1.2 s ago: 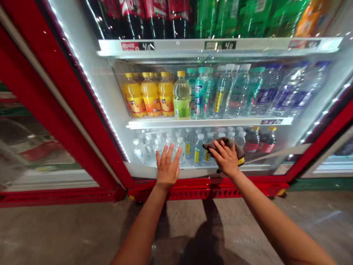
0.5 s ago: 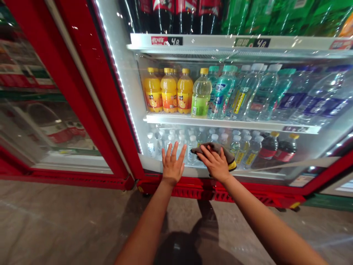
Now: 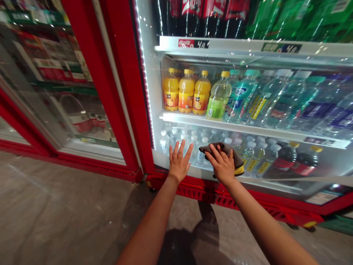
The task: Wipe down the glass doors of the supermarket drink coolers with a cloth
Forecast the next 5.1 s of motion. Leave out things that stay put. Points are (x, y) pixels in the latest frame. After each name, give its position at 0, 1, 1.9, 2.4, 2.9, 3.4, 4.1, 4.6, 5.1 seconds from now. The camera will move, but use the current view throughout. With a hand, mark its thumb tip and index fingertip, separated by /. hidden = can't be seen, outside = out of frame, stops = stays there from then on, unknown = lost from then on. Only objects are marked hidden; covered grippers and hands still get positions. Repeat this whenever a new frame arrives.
gray and yellow cloth: (224, 157) (216, 152) (186, 156) (189, 159) (188, 151) (166, 142) (156, 144) (160, 162) (160, 168)
left hand: (189, 163)/(192, 145) (175, 163)/(178, 146) (165, 167)/(162, 151) (160, 168)/(158, 152) (152, 172)/(151, 155) (148, 171)/(145, 156) (147, 172)/(143, 157) (143, 184)/(141, 168) (143, 189)/(142, 173)
right hand: (213, 160)/(205, 152) (206, 156)/(195, 146) (176, 159)/(166, 153) (182, 165)/(174, 157) (181, 157)/(172, 149) (160, 149)/(147, 142) (147, 154)/(140, 152) (152, 171)/(145, 168) (154, 176)/(147, 174)

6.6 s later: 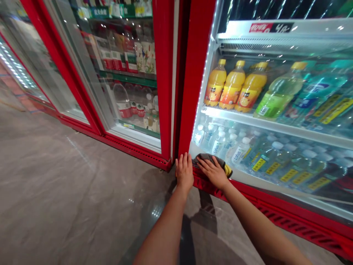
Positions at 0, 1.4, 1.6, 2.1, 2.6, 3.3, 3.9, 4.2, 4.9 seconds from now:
gray and yellow cloth: (213, 164) (253, 180) (240, 172) (260, 181) (265, 180) (286, 190) (306, 194) (288, 191) outside
left hand: (187, 169)/(190, 155) (200, 165)/(204, 150) (200, 164)/(204, 150) (205, 166)/(213, 152) (222, 172)/(235, 161) (231, 173)/(248, 164) (240, 178)/(258, 172) (244, 180)/(261, 175) (260, 187)/(282, 184)
right hand: (205, 169)/(197, 164) (243, 186)/(232, 181) (229, 178)/(221, 173) (251, 186)/(239, 182) (256, 187)/(246, 183) (273, 195)/(262, 190) (292, 202)/(277, 197) (277, 195)/(265, 187) (329, 198)/outside

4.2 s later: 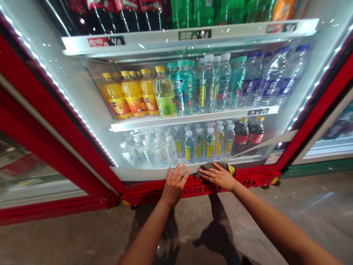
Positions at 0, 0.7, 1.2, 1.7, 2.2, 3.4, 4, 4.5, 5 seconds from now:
gray and yellow cloth: (216, 170) (247, 152) (230, 161) (219, 165) (231, 161) (250, 153) (264, 149) (278, 146) (285, 156)
left hand: (181, 182)/(190, 170) (194, 180)/(205, 170) (192, 176)/(202, 165) (192, 175)/(200, 164) (200, 176)/(211, 165) (205, 173)/(217, 165) (212, 173)/(222, 165) (217, 174)/(225, 164) (221, 175)/(229, 165)
right hand: (211, 177)/(202, 176) (238, 160)/(242, 148) (226, 169)/(217, 160) (217, 172)/(207, 165) (229, 168)/(221, 158) (243, 162)/(252, 147) (255, 158)/(265, 145) (265, 155)/(277, 141) (279, 157)/(293, 148)

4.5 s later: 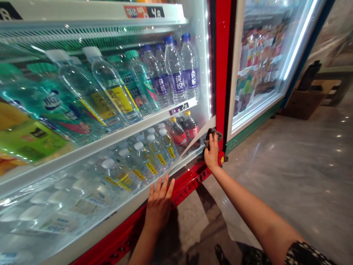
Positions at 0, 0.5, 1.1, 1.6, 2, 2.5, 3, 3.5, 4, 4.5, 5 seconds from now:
gray and yellow cloth: (212, 138) (221, 143) (218, 137) (217, 154) (201, 166) (190, 179) (174, 193) (176, 196) (185, 183) (165, 201) (142, 222)
left hand: (169, 197)/(173, 181) (173, 195)/(176, 180) (172, 194)/(178, 179) (172, 198)/(175, 181) (166, 203)/(171, 186) (147, 226)/(155, 204) (127, 245)/(136, 221) (123, 250)/(133, 226) (116, 262)/(127, 235) outside/(111, 254) outside
right hand: (207, 150)/(210, 134) (218, 146)/(224, 134) (211, 143)/(216, 129) (210, 156)/(218, 145) (198, 168)/(206, 157) (183, 185)/(192, 171) (167, 205)/(174, 186) (181, 207)/(169, 200) (187, 197)/(180, 200) (166, 217)/(157, 221) (143, 241)/(134, 246)

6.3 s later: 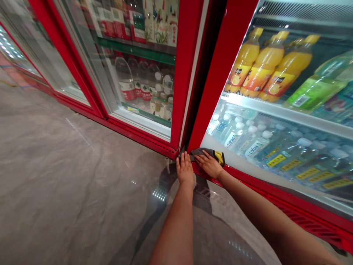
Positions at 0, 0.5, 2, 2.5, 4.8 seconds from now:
gray and yellow cloth: (208, 157) (200, 147) (259, 66) outside hidden
left hand: (187, 167)/(191, 154) (183, 163)/(184, 150) (214, 136)/(216, 112) (240, 55)/(233, 19) unknown
right hand: (200, 165)/(194, 161) (192, 156)/(187, 151) (237, 84)/(225, 72) outside unknown

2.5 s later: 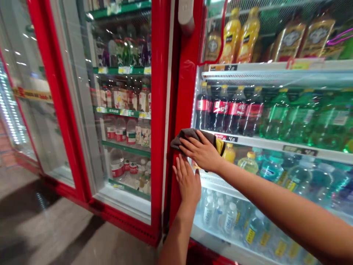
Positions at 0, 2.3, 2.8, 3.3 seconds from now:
left hand: (194, 170)/(185, 156) outside unknown

